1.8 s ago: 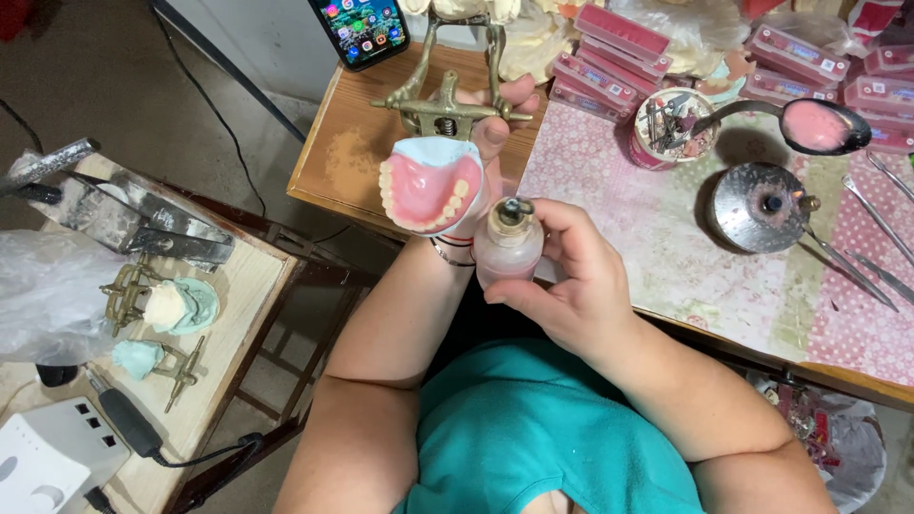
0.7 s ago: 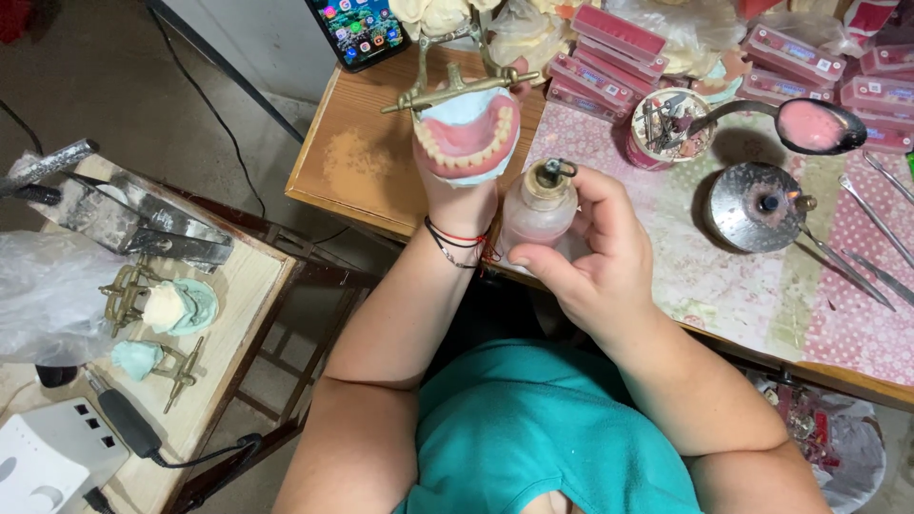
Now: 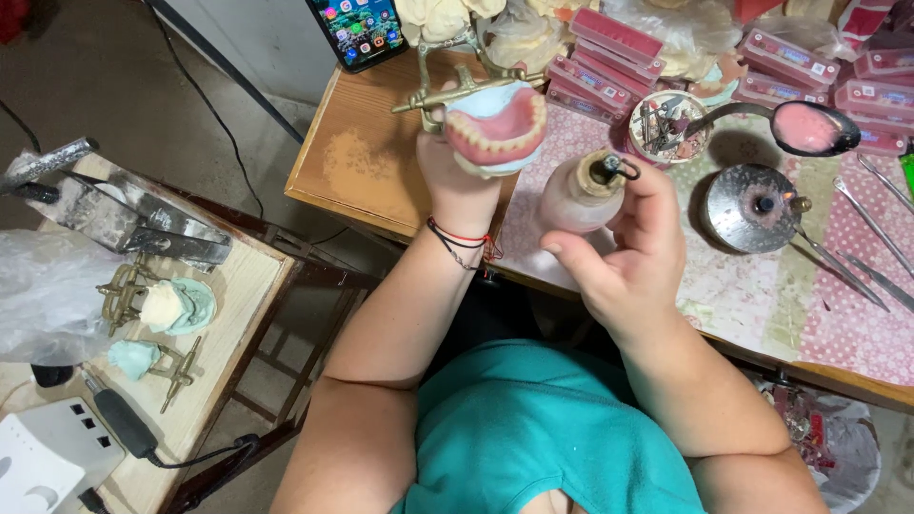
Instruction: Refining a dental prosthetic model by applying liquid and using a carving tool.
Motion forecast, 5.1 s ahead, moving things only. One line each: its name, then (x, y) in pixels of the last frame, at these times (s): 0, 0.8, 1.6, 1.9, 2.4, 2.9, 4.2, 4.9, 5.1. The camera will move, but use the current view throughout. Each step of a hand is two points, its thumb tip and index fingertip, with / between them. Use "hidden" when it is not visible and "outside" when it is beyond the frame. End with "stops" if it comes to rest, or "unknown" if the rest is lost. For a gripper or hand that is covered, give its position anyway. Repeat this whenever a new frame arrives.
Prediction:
brass articulator with pink denture and plaster cast: (466, 86) (475, 92) (476, 96) (484, 119) (473, 183) (568, 177) (593, 171) stops
translucent alcohol torch bottle: (583, 194) (597, 209) (599, 218) (647, 224) outside outside hidden hidden hidden
long metal wax carving tool: (877, 228) (877, 228) (877, 228) (877, 228) (877, 228) (877, 228) (912, 297) (783, 244) (782, 241)
left hand: (454, 108)/(472, 88) (488, 103)/(493, 98) (516, 119)/(498, 82) (466, 109)/(510, 118) (510, 176)/(486, 142) (593, 235)/(576, 130) (601, 192)/(578, 115) (595, 191)/(580, 121) (594, 190)/(578, 123)
right hand: (544, 246)/(608, 170) (557, 251)/(626, 183) (563, 258)/(629, 193) (629, 262)/(680, 196) outside outside (831, 284)/(854, 281) (688, 224)/(713, 225) (691, 223)/(713, 225)

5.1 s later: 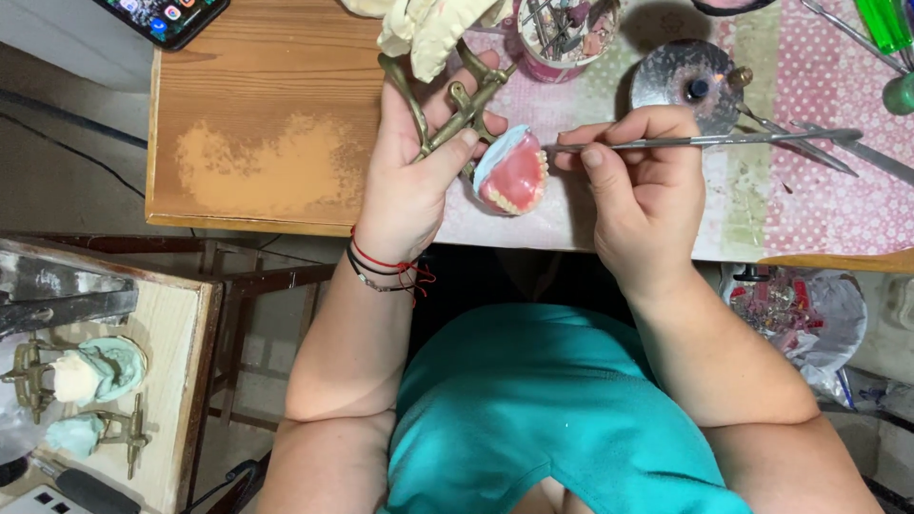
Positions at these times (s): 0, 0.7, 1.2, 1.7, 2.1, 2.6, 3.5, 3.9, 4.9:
long metal wax carving tool: (700, 140) (690, 152) (686, 160) (683, 162) (681, 164) (681, 167) (679, 167) (681, 163) (683, 159)
right hand: (592, 144)/(617, 140) (581, 148)/(602, 148) (577, 152)/(601, 153) (577, 154)/(601, 155) (572, 158)/(596, 160) (571, 157)/(594, 160) (570, 161)/(592, 164) (575, 160)/(597, 162) (574, 158)/(598, 160)

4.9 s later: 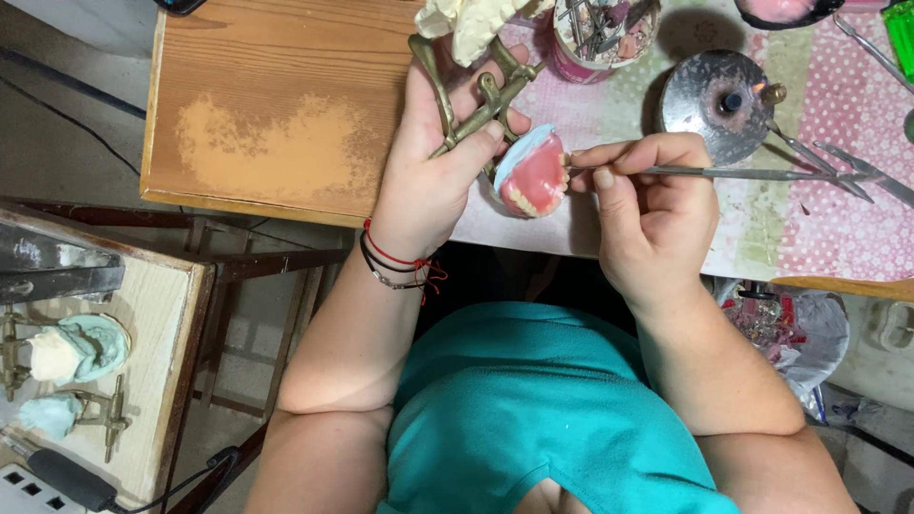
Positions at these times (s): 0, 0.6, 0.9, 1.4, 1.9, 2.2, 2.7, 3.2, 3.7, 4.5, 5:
right hand: (606, 163)/(632, 166) (613, 152)/(646, 152) (606, 161)/(637, 159) (601, 166)/(631, 170) (613, 165)/(645, 167) (608, 163)/(643, 163) (606, 169)/(635, 169) stops

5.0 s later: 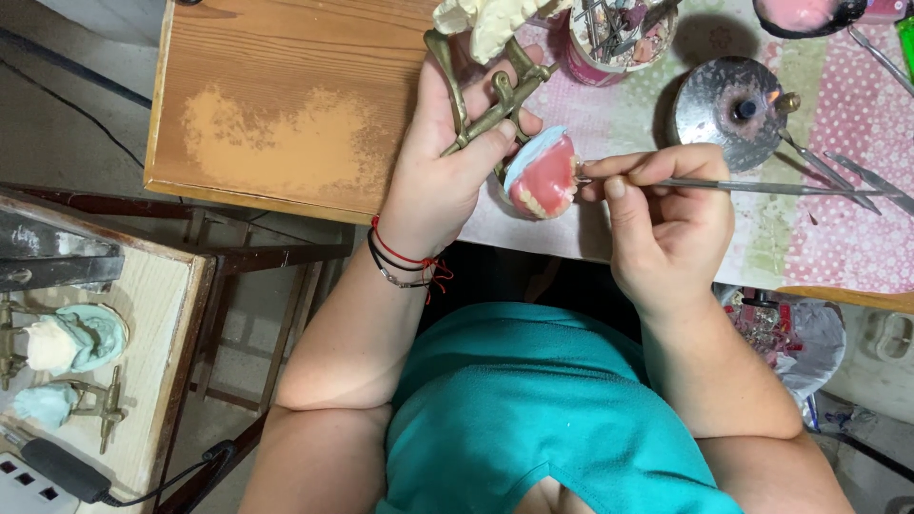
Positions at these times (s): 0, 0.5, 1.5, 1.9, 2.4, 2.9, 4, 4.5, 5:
long metal wax carving tool: (740, 186) (744, 173) (737, 182) (744, 176) (738, 178) (733, 182) (732, 189) (721, 199) (728, 189)

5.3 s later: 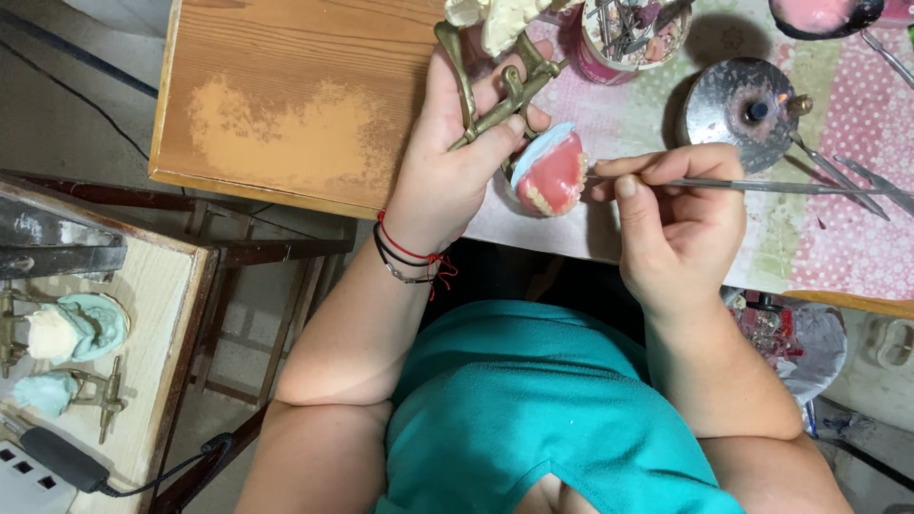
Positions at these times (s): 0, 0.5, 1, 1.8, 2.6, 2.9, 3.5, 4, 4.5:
brass articulator with pink denture and plaster cast: (511, 103) (511, 102) (510, 104) (510, 103) (499, 104) (484, 110) stops
long metal wax carving tool: (744, 184) (751, 181) (749, 186) (752, 178) (758, 182) (772, 191) (740, 212) (715, 221) (711, 221)
left hand: (525, 114)/(498, 38) (526, 116)/(496, 34) (523, 117)/(496, 37) (525, 117)/(496, 36) (516, 126)/(476, 27) (489, 149)/(467, 60) (490, 145)/(493, 75) (488, 146)/(492, 87) (489, 144)/(493, 70)
right hand: (629, 174)/(662, 178) (629, 173)/(667, 177) (628, 174)/(665, 179) (626, 173)/(662, 175) (651, 173)/(693, 171) (669, 179)/(707, 179) (639, 188)/(671, 187) (618, 184)/(652, 192) (616, 184)/(646, 195)

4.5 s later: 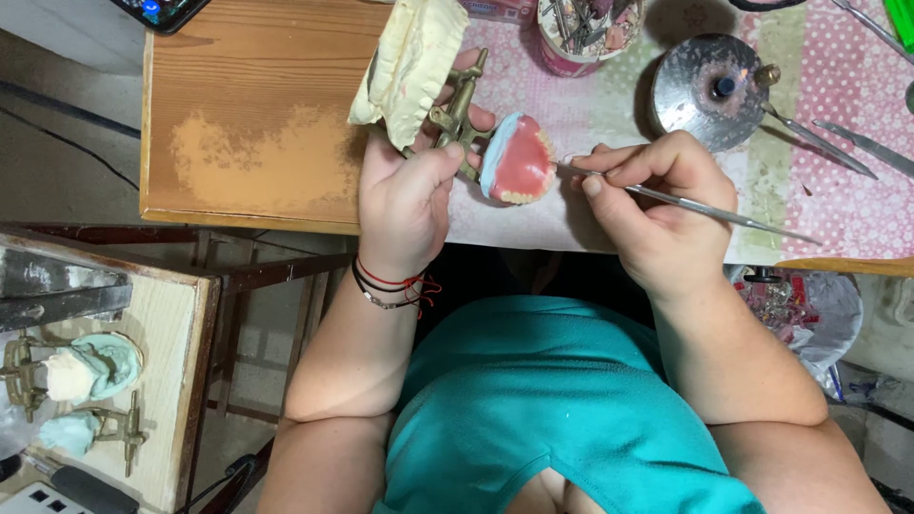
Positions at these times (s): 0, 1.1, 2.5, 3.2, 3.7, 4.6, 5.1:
left hand: (460, 150)/(455, 78) (461, 150)/(458, 73) (458, 148)/(456, 73) (457, 149)/(456, 75) (459, 149)/(456, 73) (458, 152)/(462, 96) (456, 155)/(470, 113)

